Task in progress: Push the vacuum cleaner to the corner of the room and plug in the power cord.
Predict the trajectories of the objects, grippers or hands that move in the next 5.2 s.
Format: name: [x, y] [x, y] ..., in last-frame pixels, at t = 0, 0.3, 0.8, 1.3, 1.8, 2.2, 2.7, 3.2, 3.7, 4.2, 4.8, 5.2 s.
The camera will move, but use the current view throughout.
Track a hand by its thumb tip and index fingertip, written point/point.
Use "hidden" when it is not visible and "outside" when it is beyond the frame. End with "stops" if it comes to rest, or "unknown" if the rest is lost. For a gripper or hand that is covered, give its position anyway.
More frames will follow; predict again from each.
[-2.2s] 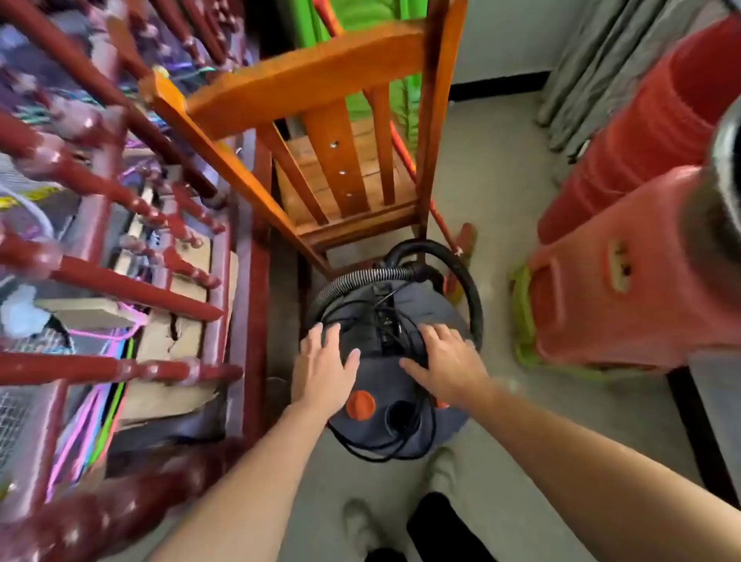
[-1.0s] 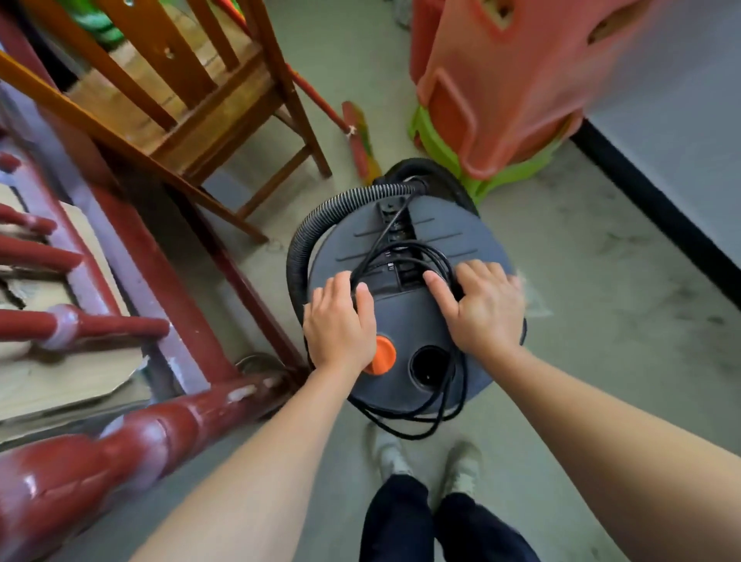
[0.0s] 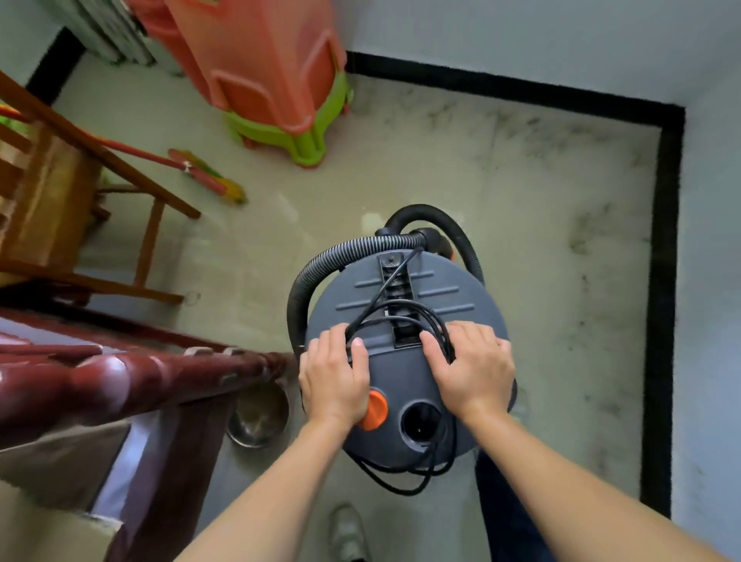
gray canister vacuum cleaner: [408, 353] [419, 413] [407, 492] [391, 521] [377, 516] stops
black power cord with plug: [417, 348] [427, 428] [416, 546] outside outside outside outside hidden outside [664, 246] [685, 71] [560, 47]
ribbed vacuum hose with nozzle: [417, 240] [444, 301] [471, 398] [457, 428] [454, 441] stops
left hand: [356, 339]/[347, 334] [366, 413]/[359, 397] [345, 515]/[345, 490] outside/[320, 556] outside outside outside outside outside [440, 197]/[420, 201] outside outside
right hand: [427, 335]/[443, 345] [446, 420]/[462, 432] outside/[444, 560] outside outside unknown

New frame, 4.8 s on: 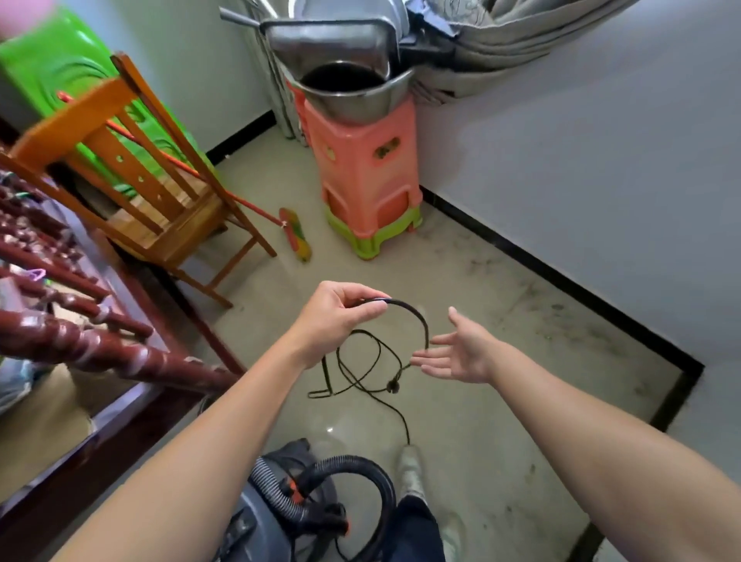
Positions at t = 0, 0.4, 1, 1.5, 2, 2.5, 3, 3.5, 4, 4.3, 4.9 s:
black power cord with plug: [365, 353] [389, 328] [473, 331] [521, 360] [526, 382] [537, 380] [530, 381] [520, 378] [477, 368] [451, 364] [421, 349]
left hand: [383, 306]/[387, 301] [447, 236]/[430, 258] [607, 243]/[587, 244] [625, 316]/[617, 310] [604, 361]/[595, 360] [619, 370]/[615, 368] [613, 374]/[609, 372] [606, 369]/[599, 366] [558, 348]/[564, 344] [519, 344]/[522, 341] [413, 414]/[409, 401]
right hand: [445, 311]/[427, 343] [549, 316]/[557, 316] outside [720, 459]/[722, 451] [713, 473]/[707, 465] [716, 475]/[716, 466] [724, 481]/[717, 477] [730, 489]/[718, 481] [600, 399]/[602, 375] [574, 390]/[572, 399] [509, 441]/[503, 428]

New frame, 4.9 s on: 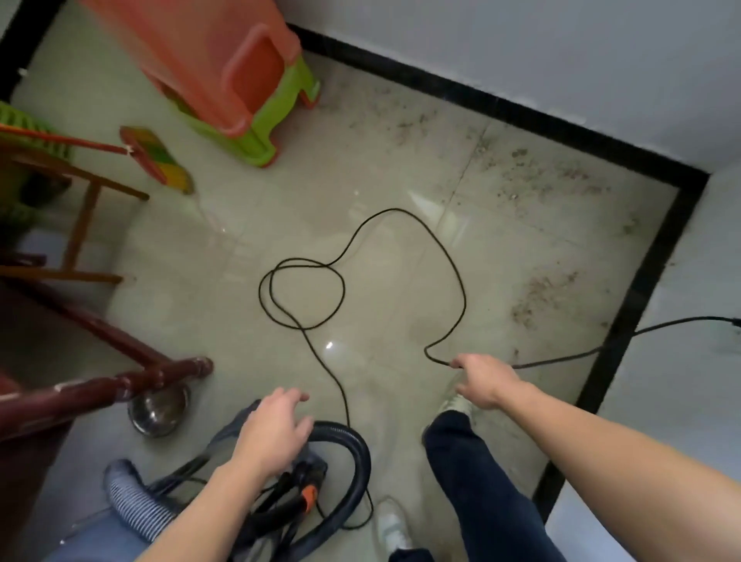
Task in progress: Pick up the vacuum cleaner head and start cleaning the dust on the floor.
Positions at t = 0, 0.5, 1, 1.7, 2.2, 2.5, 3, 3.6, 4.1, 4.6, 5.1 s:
gray canister vacuum cleaner: [145, 527] [145, 527] outside outside outside stops
black power cord with plug: [347, 278] [331, 287] stops
ribbed vacuum hose with nozzle: [249, 521] [249, 521] [243, 525] [188, 511] outside outside outside outside outside outside outside
left hand: [312, 411]/[307, 390] outside outside outside outside outside outside outside outside outside outside
right hand: [461, 383]/[452, 362] [287, 504]/[292, 478] outside/[232, 546] outside/[143, 543] outside outside outside outside outside outside outside

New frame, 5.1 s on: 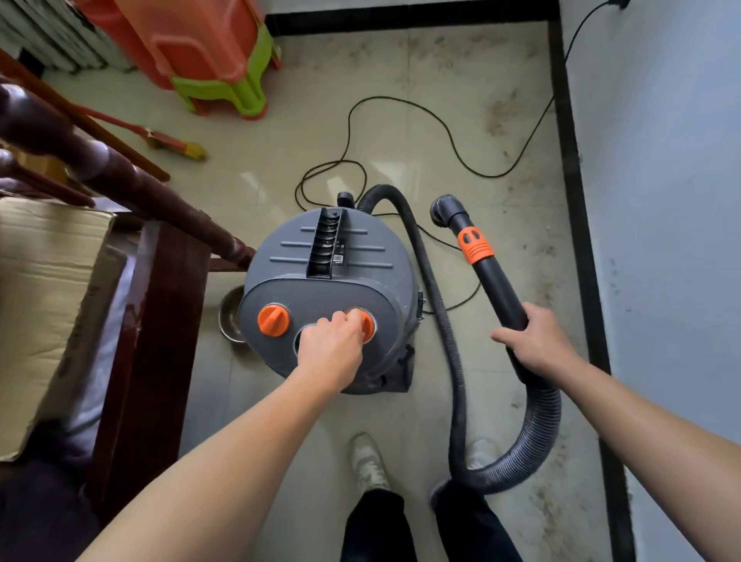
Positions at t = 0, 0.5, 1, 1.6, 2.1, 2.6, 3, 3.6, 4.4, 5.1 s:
ribbed vacuum hose with nozzle: [523, 342] [711, 207] outside outside outside outside outside outside [334, 59] [322, 18]
left hand: [351, 332]/[349, 320] [519, 321]/[494, 297] [580, 143]/[543, 122] outside outside outside outside [317, 84]/[311, 77] [288, 115]/[283, 114] [316, 94]/[308, 88]
right hand: [491, 333]/[508, 329] [683, 167]/[687, 177] outside outside outside outside outside [308, 1]/[312, 8] [323, 51]/[324, 53] [302, 22]/[302, 11]

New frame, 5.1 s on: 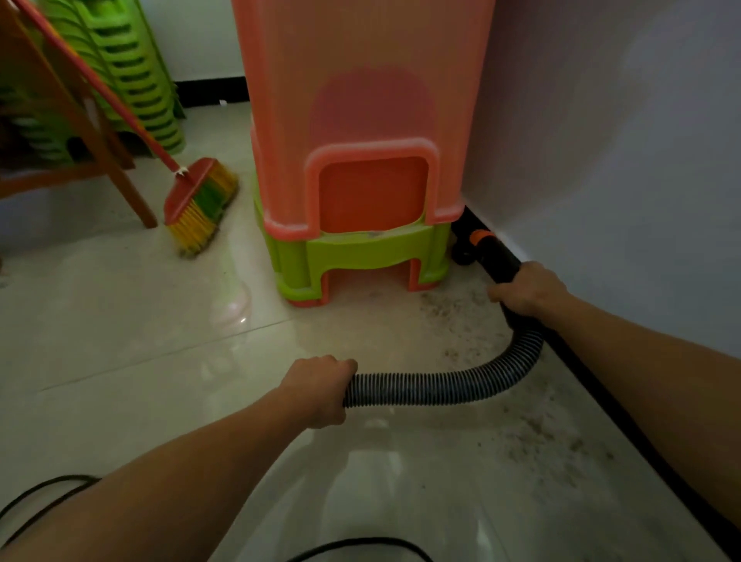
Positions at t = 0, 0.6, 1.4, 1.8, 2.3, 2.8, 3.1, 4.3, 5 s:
ribbed vacuum hose with nozzle: [526, 330] [600, 381] [490, 453] [466, 445] [493, 456] [557, 407] [580, 449] [546, 493] [605, 441]
left hand: [340, 404]/[346, 378] [388, 392]/[395, 376] [272, 442]/[288, 412] [244, 455]/[260, 424] [266, 453]/[280, 419] [326, 439]/[339, 408] [343, 430]/[355, 402] [262, 471]/[282, 430] [337, 441]/[352, 411]
right hand: [485, 294]/[516, 281] [550, 332]/[569, 332] [460, 401]/[473, 401] [434, 392]/[449, 388] [451, 411]/[460, 407] [520, 357]/[544, 363] [539, 405]/[550, 401] [491, 451]/[493, 437] [552, 379]/[583, 364]

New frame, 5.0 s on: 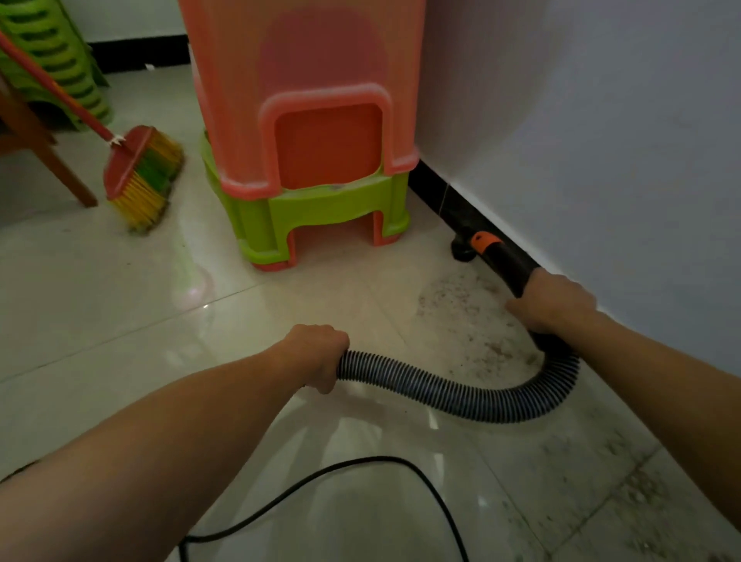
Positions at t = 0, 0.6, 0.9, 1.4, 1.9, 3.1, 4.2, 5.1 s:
ribbed vacuum hose with nozzle: [556, 345] [642, 438] [564, 407] [656, 469] [601, 448] [675, 513] [662, 487] outside
left hand: [326, 383]/[336, 356] [405, 378]/[413, 363] [326, 373]/[337, 357] [369, 400]/[384, 378] [327, 401]/[346, 374] [325, 456]/[340, 425] [318, 449]/[337, 417] [384, 405]/[407, 389]
right hand: [511, 303]/[536, 287] [599, 390]/[609, 391] [532, 372]/[535, 370] [605, 420]/[612, 423] [557, 402]/[566, 396] [603, 457]/[606, 449] [598, 393]/[623, 386] outside/[692, 561]

